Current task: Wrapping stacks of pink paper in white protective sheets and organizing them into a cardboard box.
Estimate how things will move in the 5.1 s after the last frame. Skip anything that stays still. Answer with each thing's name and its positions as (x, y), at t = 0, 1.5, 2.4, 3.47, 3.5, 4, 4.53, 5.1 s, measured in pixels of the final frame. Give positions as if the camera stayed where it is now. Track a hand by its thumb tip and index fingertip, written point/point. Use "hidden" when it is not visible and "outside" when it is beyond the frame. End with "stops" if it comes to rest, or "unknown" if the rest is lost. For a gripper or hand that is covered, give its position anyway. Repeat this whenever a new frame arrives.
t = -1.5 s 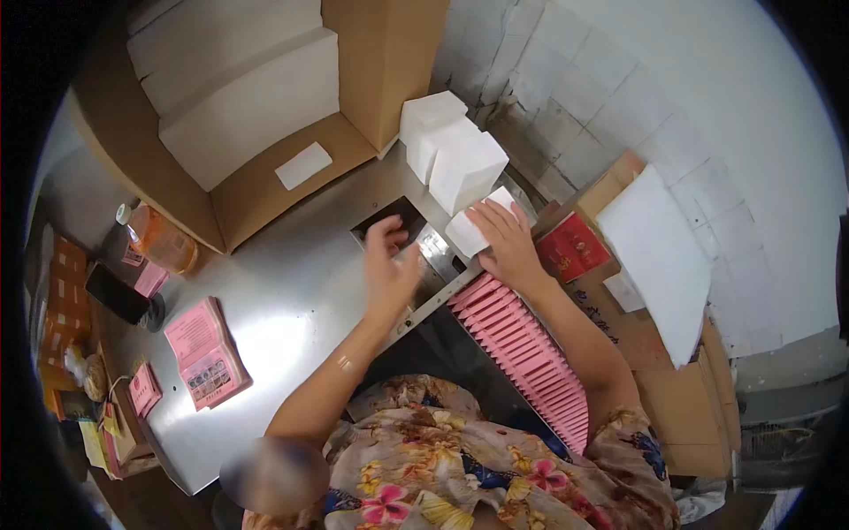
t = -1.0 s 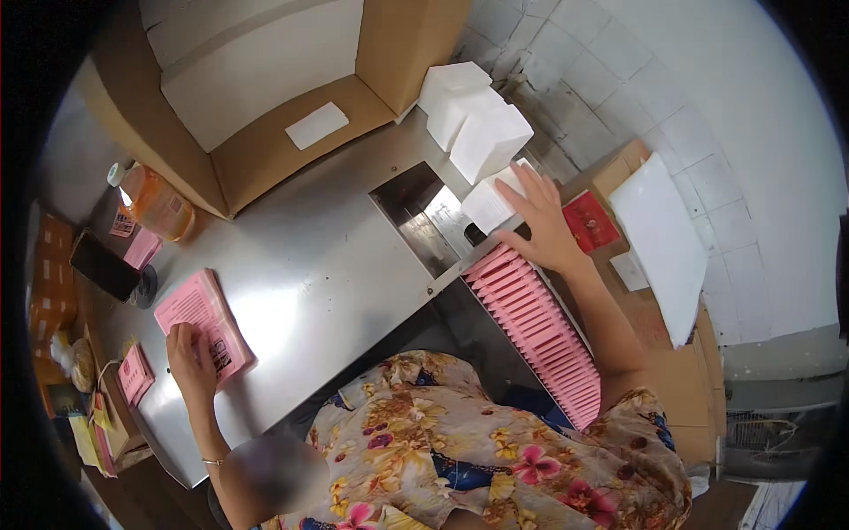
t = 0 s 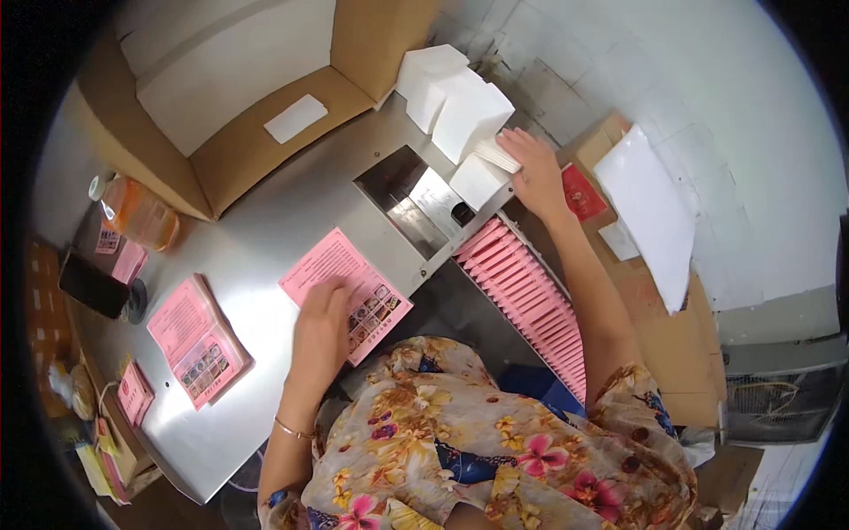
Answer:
pink printed wrapper: (345, 294) (333, 243) (360, 294) (366, 250) (374, 246) (398, 212) hidden hidden
pink printed wrapper: (194, 342) (194, 342) (194, 342) (194, 342) (194, 342) (194, 342) (204, 303) (355, 289)
small bundle of white tissues: hidden (503, 160) (498, 167) (367, 265) (370, 264) hidden hidden hidden
small bundle of white tissues: hidden hidden hidden hidden hidden (505, 160) (505, 160) (490, 167)
left hand: (345, 313)/(347, 292) (376, 284)/(363, 231) (349, 326)/(348, 301) (393, 320)/(396, 302) (393, 319)/(398, 302) (281, 340)/(277, 314) (228, 330)/(224, 330) (338, 319)/(338, 287)
right hand: (510, 164)/(502, 138) (353, 276)/(330, 256) (488, 183)/(481, 168) (375, 276)/(358, 266) (377, 280)/(361, 270) (401, 216)/(398, 211) (484, 183)/(481, 160) (480, 185)/(475, 168)

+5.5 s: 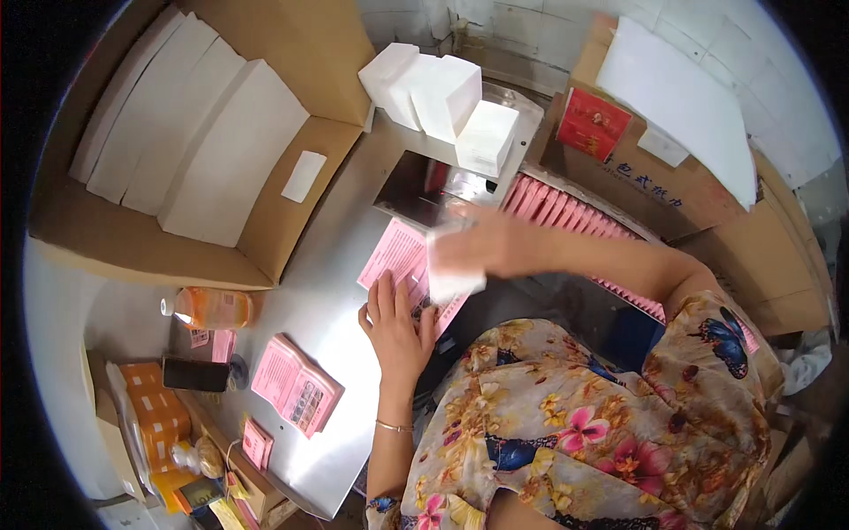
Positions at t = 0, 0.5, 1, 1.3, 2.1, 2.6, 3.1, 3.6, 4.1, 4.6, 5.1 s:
pink printed wrapper: (409, 274) (383, 265) (406, 288) (413, 299) (394, 246) hidden hidden hidden hidden hidden hidden
pink printed wrapper: (293, 386) (293, 386) (293, 386) (293, 386) (293, 386) (299, 380) (406, 291) (407, 285) (410, 272) (386, 259) (389, 271)
small bundle of white tissues: hidden hidden hidden hidden (489, 138) (489, 138) (485, 147) (484, 151) (455, 251) hidden hidden
left hand: (426, 311)/(402, 282) (413, 284)/(375, 254) (411, 291)/(408, 274) (410, 332)/(404, 309) (425, 282)/(400, 236) (309, 390)/(304, 392) (414, 314)/(409, 300) (412, 318)/(397, 289) (422, 308)/(399, 277) (416, 286)/(379, 253) (392, 273)/(386, 262)
right hand: (466, 263)/(438, 264) (407, 279)/(392, 274) (487, 166)/(479, 154) (487, 167)/(475, 158) (406, 260)/(402, 260) (464, 210)/(447, 197) (482, 172)/(476, 164) (483, 179)/(477, 164) (464, 250)/(435, 245) (416, 272)/(411, 265) (486, 176)/(480, 166)

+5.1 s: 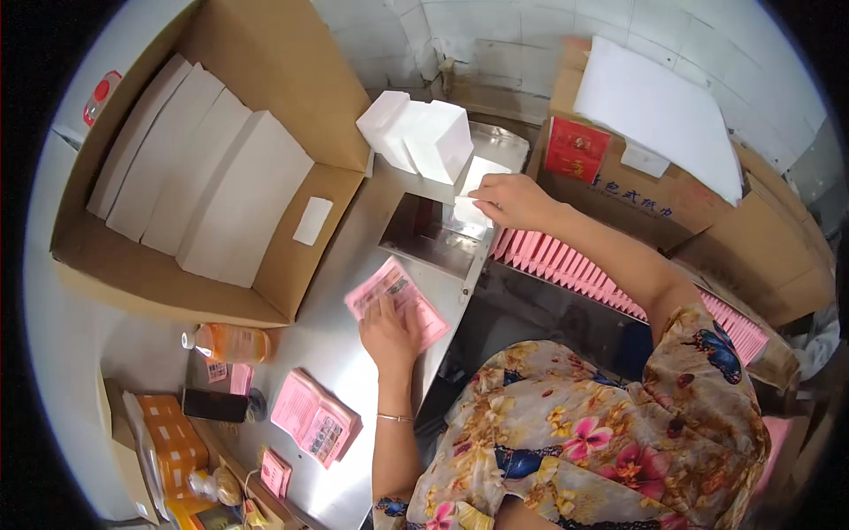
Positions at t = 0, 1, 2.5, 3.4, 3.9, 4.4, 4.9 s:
pink printed wrapper: (397, 305) (421, 322) (393, 278) (459, 221) hidden hidden hidden
pink printed wrapper: (312, 419) (312, 419) (312, 419) (316, 413) (371, 336) (406, 342) (409, 320)
small bundle of white tissues: hidden hidden (482, 180) (482, 180) (487, 182) (486, 169) (424, 308)
left hand: (399, 307)/(393, 296) (424, 349)/(415, 335) (436, 321)/(390, 288) (323, 427)/(314, 424) (390, 343)/(387, 341) (411, 360)/(398, 335) (436, 327)/(401, 299)
right hand: (480, 210)/(474, 201) (483, 215)/(471, 202) (402, 284)/(392, 283) (489, 210)/(479, 193) (487, 203)/(480, 194) (504, 178)/(481, 162) (443, 314)/(413, 321)

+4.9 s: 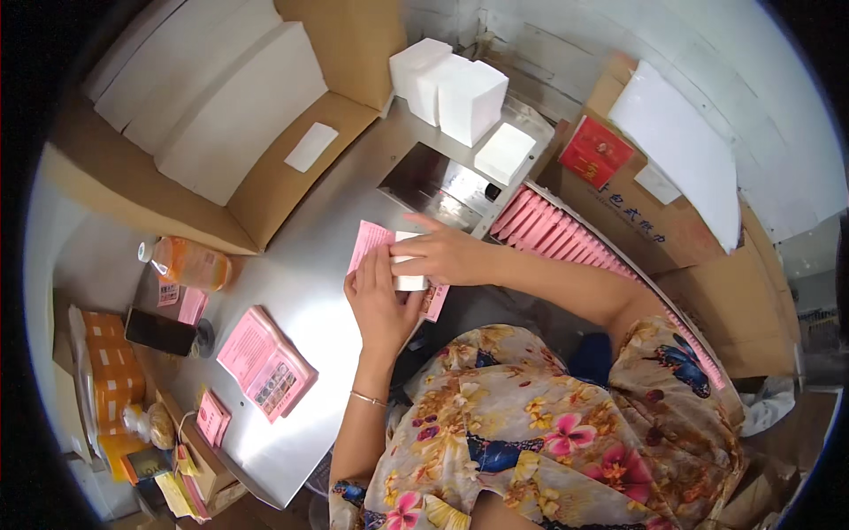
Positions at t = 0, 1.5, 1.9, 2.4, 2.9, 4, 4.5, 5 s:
pink printed wrapper: (394, 270) (396, 269) (394, 276) (412, 242) (450, 204) hidden hidden hidden
pink printed wrapper: (264, 363) (264, 363) (264, 363) (264, 363) (263, 354) (392, 287) (402, 263) (406, 258)
small bundle of white tissues: hidden hidden hidden (505, 149) (505, 149) (503, 162) (433, 272) (435, 259)
left hand: (417, 285)/(388, 247) (410, 279)/(399, 261) (395, 305)/(384, 278) (439, 277)/(413, 224) (270, 387)/(259, 374) (385, 308)/(374, 289) (419, 295)/(400, 259) (441, 293)/(409, 245)
right hand: (426, 274)/(394, 274) (504, 172)/(498, 159) (506, 163)/(490, 141) (431, 249)/(412, 244) (477, 204)/(463, 195) (507, 168)/(494, 147) (445, 281)/(418, 282) (445, 261)/(414, 257)

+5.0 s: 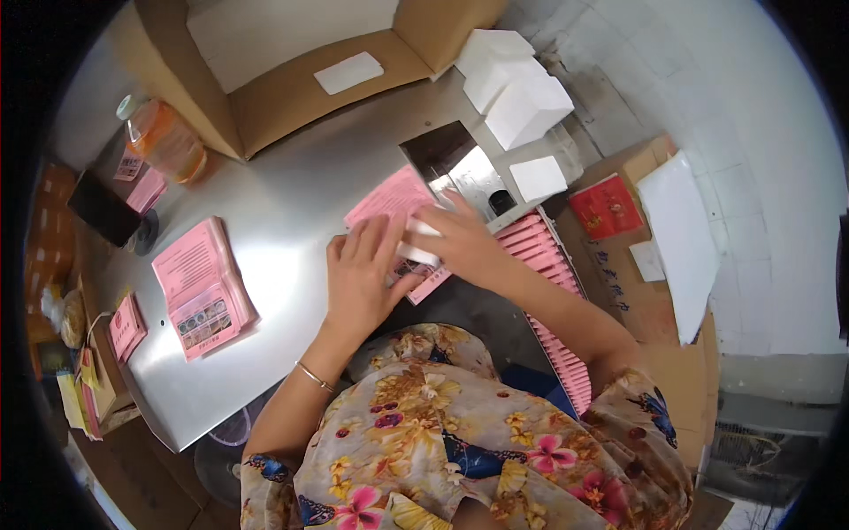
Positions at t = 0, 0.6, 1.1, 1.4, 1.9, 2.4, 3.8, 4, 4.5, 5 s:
pink printed wrapper: (398, 232) (386, 226) (313, 245) (313, 245) (313, 245) (313, 245) (324, 246) (370, 270) (386, 236) (435, 186)
thin bundle of white tissues: (537, 178) (532, 177) (472, 267) (454, 208) (430, 201) (401, 222) (422, 239) (441, 221) (397, 256) hidden
thin bundle of white tissues: hidden hidden hidden (552, 93) (538, 92) (464, 246) (425, 233) (446, 216) (400, 252) hidden
left hand: (414, 279)/(404, 220) (399, 269)/(395, 246) (425, 258)/(419, 227) (427, 227)/(428, 211) (408, 235)/(411, 212) (378, 213)/(395, 207) (318, 263)/(319, 241) (355, 293)/(356, 269) (382, 278)/(371, 228) (394, 287)/(401, 254)
right hand: (428, 248)/(400, 233) (516, 205)/(516, 167) (465, 258)/(463, 243) (532, 142)/(513, 144) (519, 99)/(518, 96) (463, 202)/(441, 174) (421, 238)/(408, 215) (445, 220)/(431, 193) (414, 258)/(386, 244) (441, 189)/(437, 186)

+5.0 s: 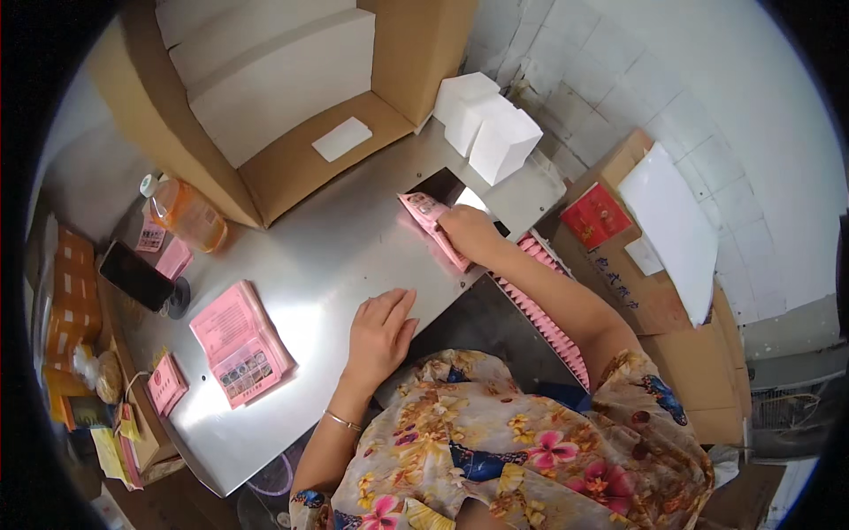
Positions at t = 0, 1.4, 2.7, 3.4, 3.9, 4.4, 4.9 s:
pink printed wrapper: (237, 343) (237, 343) (387, 297) (362, 270) (368, 257) (375, 293) (391, 296)
tall stack of white tissues: (504, 144) (513, 178) (501, 182) stops
small bundle of white tissues: hidden (525, 165) (486, 217) hidden hidden hidden hidden
left hand: (412, 324)/(414, 294) (410, 325)/(411, 306) (380, 319)/(379, 295) (402, 297)/(373, 249) (371, 263)/(367, 254) (370, 320)/(372, 303) (381, 321)/(373, 293)
right hand: (441, 232)/(437, 229) (511, 181)/(513, 176) (478, 227)/(477, 218) (382, 288)/(363, 278) (508, 185)/(507, 172) (509, 186)/(508, 168) (527, 170)/(517, 146)

